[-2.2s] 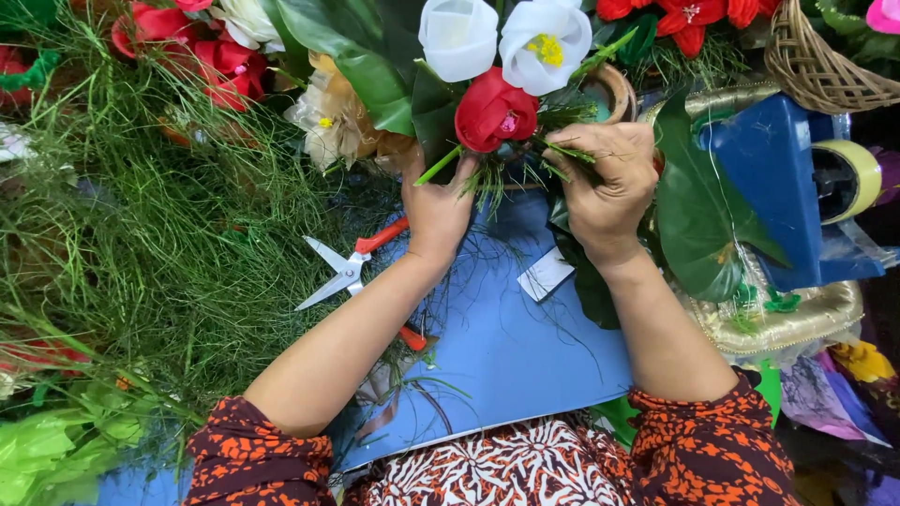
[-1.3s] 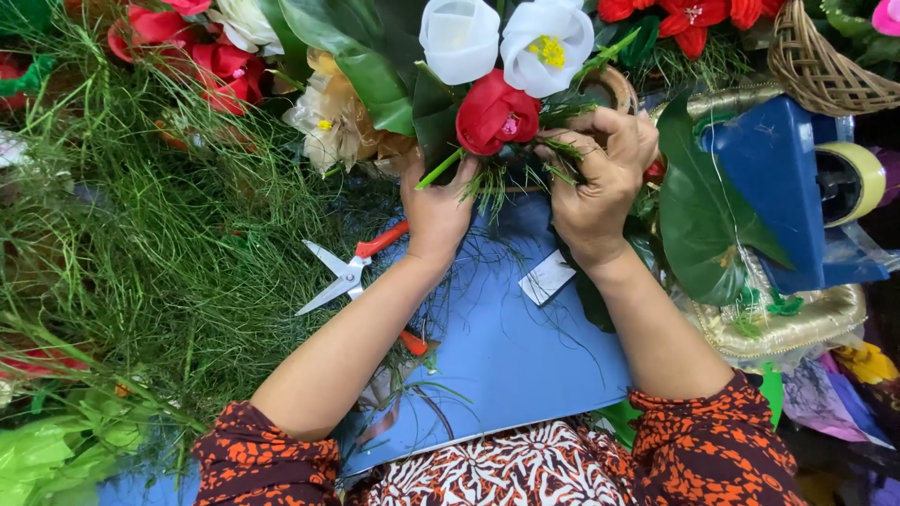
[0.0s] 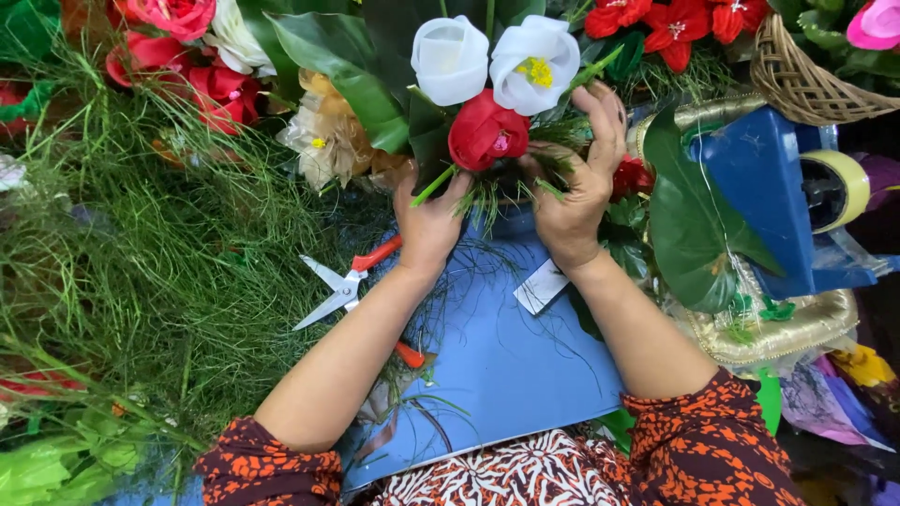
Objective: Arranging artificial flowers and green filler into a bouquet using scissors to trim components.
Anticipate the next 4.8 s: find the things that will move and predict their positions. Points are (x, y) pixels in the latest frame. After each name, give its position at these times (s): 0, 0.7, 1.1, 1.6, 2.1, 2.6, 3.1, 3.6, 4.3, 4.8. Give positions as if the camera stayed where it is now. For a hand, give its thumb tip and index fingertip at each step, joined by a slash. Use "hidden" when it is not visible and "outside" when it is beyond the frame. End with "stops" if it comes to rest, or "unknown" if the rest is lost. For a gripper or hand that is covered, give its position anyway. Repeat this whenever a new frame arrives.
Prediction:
left hand: (468, 165)/(458, 149) (472, 165)/(455, 143) (471, 162)/(458, 144) (469, 165)/(457, 151) (469, 168)/(458, 148) (475, 165)/(459, 144) (473, 159)/(455, 138) (442, 197)/(424, 173) (431, 174)/(434, 164) (438, 170)/(437, 155)
right hand: (521, 149)/(526, 139) (544, 164)/(550, 158) (547, 153)/(545, 163) (542, 148)/(535, 157) (533, 148)/(529, 155) (527, 152)/(535, 149) (571, 171)/(562, 164) (612, 148)/(609, 137) (559, 192)/(549, 193) (533, 210)/(529, 206)

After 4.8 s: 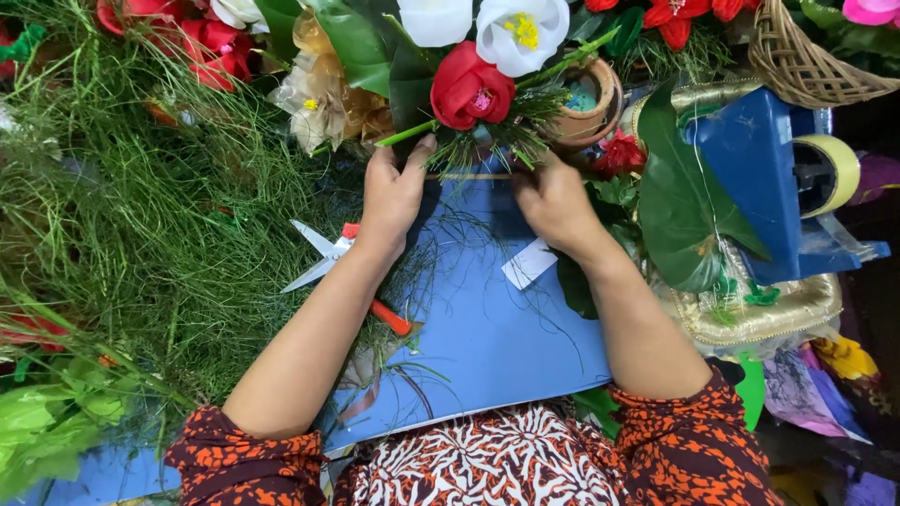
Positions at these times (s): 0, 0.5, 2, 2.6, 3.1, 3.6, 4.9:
orange-handled scissors: (337, 254) (337, 254) (337, 254) (369, 264) (391, 228) (387, 236) (386, 235)
long wispy green branch: hidden hidden (176, 186) (192, 190) (146, 159) (165, 173) (181, 164)
left hand: (430, 137)/(430, 123) (420, 135)/(427, 128) (136, 155)/(157, 144) (162, 186)/(180, 184) (101, 158)/(104, 125) (132, 173)/(135, 174) (189, 149)/(169, 150)
right hand: (524, 184)/(520, 181) (498, 180)/(500, 171) (368, 330)/(345, 253) (400, 291)/(364, 228) (404, 256)/(387, 197) (406, 256)/(383, 198) (402, 253)/(379, 200)

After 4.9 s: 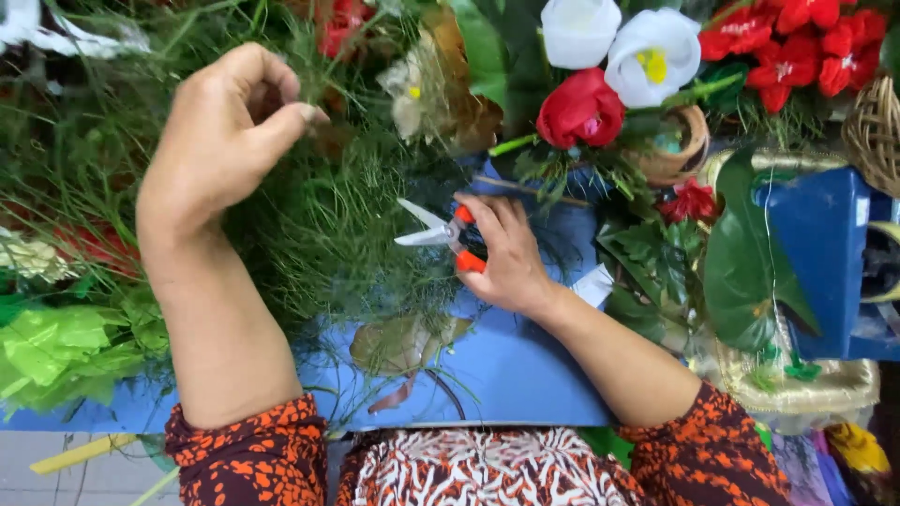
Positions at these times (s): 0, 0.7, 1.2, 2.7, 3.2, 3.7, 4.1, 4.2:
orange-handled scissors: (449, 233) (449, 234) (448, 234) (401, 191) (355, 183) (345, 174) stops
long wispy green branch: (302, 126) (253, 104) (257, 116) (297, 102) stops
left hand: (309, 114)/(292, 111) (218, 65)/outside (72, 62)/(101, 15) (292, 77)/(295, 102) (289, 74)/(287, 84) (300, 82)/(290, 94) stops
right hand: (464, 253)/(458, 199) (461, 252)/(458, 199) (457, 248)/(458, 200) (401, 233)/(409, 194) (349, 215)/(366, 183) (341, 206)/(360, 190) stops

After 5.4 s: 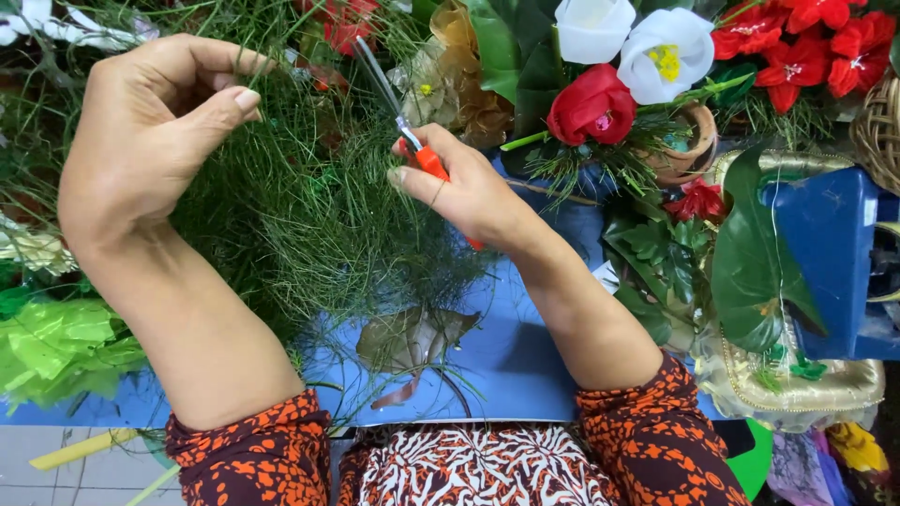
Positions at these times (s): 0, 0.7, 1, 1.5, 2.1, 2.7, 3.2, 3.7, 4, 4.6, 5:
orange-handled scissors: (408, 135) (401, 136) (394, 139) (387, 142) (384, 155) (387, 152) (383, 145) (374, 153) (384, 141) stops
long wispy green branch: (278, 101) (298, 114) (300, 122) (299, 122) (277, 115) (302, 112) (300, 107) (280, 87) (301, 99) (292, 86) (307, 88)
left hand: (258, 95)/(263, 65) (267, 162)/(319, 95) (276, 172)/(325, 112) (286, 146)/(330, 107) (255, 123)/(295, 112) (291, 116)/(325, 106) (285, 105)/(319, 103) (247, 75)/(269, 71) (287, 100)/(317, 93) (268, 88)/(305, 67) (300, 87)/(319, 97)
right hand: (399, 175)/(398, 158) (393, 174)/(394, 154) (384, 177)/(386, 151) (380, 175)/(415, 179) (382, 194)/(385, 182) (380, 187)/(391, 183) (375, 175)/(418, 178) (377, 197)/(387, 170) (374, 179)/(385, 158) (384, 185)/(397, 155) (381, 179)/(396, 151)

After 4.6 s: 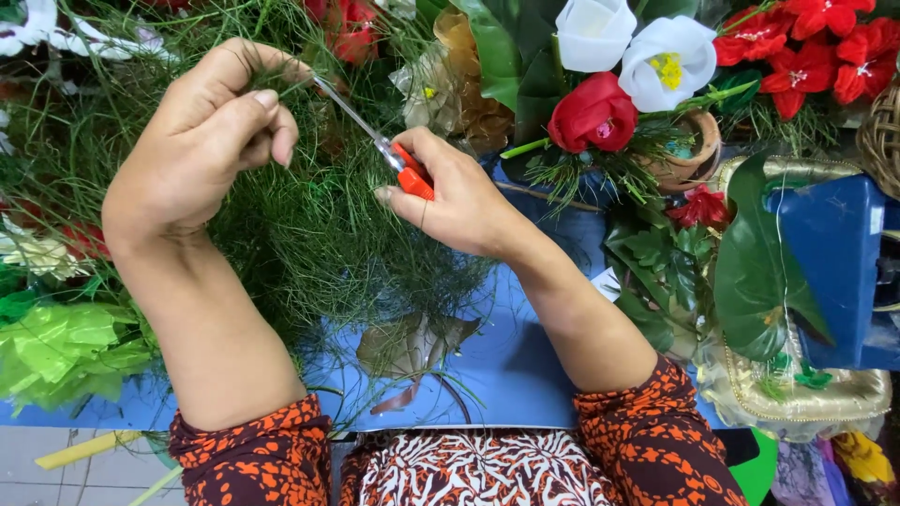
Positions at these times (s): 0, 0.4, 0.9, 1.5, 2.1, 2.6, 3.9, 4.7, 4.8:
orange-handled scissors: (388, 152) (389, 149) (395, 142) (385, 174) (384, 174) (399, 142) (392, 238) (403, 233) (403, 233)
green filler sprig: hidden hidden (298, 90) (310, 146) (309, 140) (292, 122) (298, 85) (539, 283) (544, 281)
long wispy green branch: (292, 96) (307, 97) (313, 107) (315, 154) (314, 151) (318, 149) hidden hidden hidden
left hand: (268, 98)/(305, 76) (300, 97)/(320, 105) (299, 100)/(336, 104) (308, 156)/(354, 165) (301, 153)/(336, 171) (281, 121)/(326, 132) (327, 80)/(338, 51) (535, 278)/(596, 269) (546, 277)/(599, 267)
right hand: (383, 192)/(397, 162) (381, 186)/(397, 158) (388, 181)/(414, 170) (387, 214)/(395, 195) (387, 213)/(396, 195) (387, 174)/(407, 183) (403, 257)/(410, 232) (532, 274)/(525, 251) (543, 270)/(534, 261)

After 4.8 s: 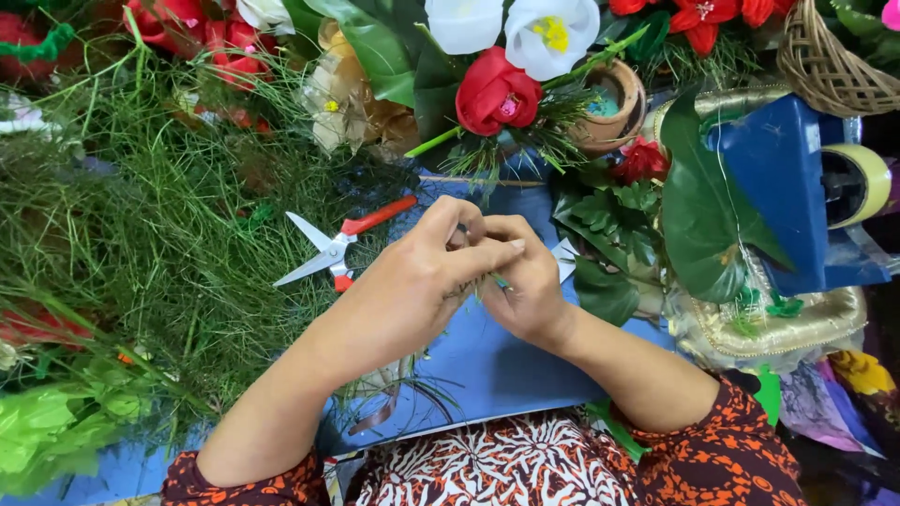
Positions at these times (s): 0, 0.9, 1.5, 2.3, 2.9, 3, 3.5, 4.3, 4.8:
green filler sprig: (475, 273) (597, 203) (554, 196) (553, 171) (567, 165) (568, 166) (560, 169) (566, 225) (573, 227)
left hand: (469, 270)/(518, 250) (435, 247)/(466, 177) (457, 220)/(464, 170) (454, 210)/(470, 154) (464, 209)/(476, 147) (467, 210)/(479, 147) (467, 206)/(483, 142) (466, 216)/(501, 162) (462, 201)/(482, 190)
right hand: (479, 260)/(468, 253) (570, 185)/(574, 183) (526, 177)/(526, 167) (538, 160)/(540, 153) (556, 152)/(555, 147) (552, 153)/(553, 150) (532, 155)/(539, 151) (534, 205)/(529, 200) (537, 209)/(531, 202)

